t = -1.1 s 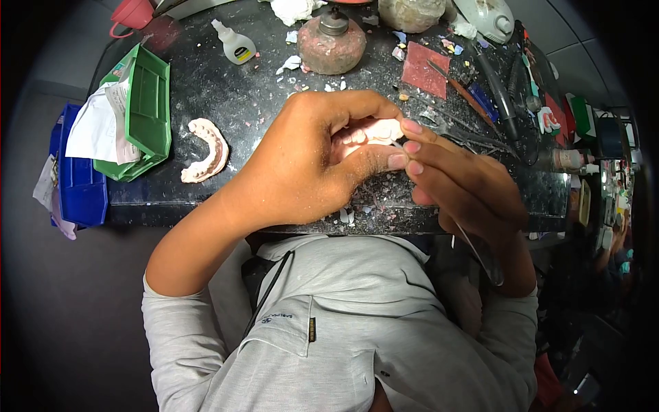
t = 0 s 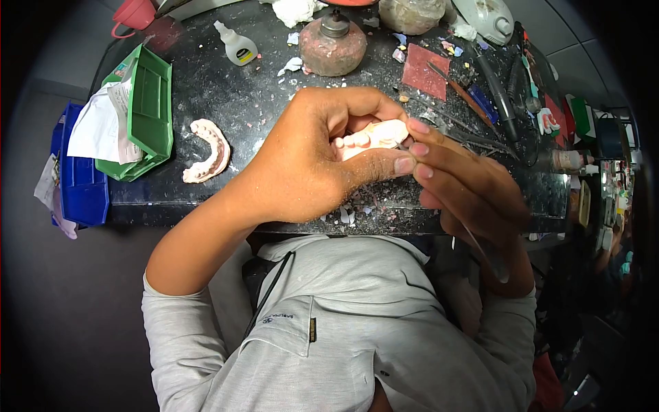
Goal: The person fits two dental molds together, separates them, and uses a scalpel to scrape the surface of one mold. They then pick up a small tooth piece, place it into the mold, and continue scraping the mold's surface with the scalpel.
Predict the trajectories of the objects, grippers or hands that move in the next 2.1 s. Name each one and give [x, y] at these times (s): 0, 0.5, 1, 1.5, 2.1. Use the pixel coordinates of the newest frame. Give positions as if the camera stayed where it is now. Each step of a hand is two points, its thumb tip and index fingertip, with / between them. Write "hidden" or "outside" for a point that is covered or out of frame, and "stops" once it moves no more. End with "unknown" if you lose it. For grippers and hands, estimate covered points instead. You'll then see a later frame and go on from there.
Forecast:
pale pink plaster dental mold: [371, 139] [373, 141] [372, 139] [373, 136] [369, 125]
left hand: [405, 169]/[412, 134] [414, 173]/[421, 135] [414, 166]/[417, 137] [415, 156]/[420, 124] [412, 147]/[410, 114]
right hand: [414, 187]/[420, 168] [417, 193]/[424, 176] [413, 192]/[421, 171] [415, 192]/[425, 171] [413, 173]/[418, 150]

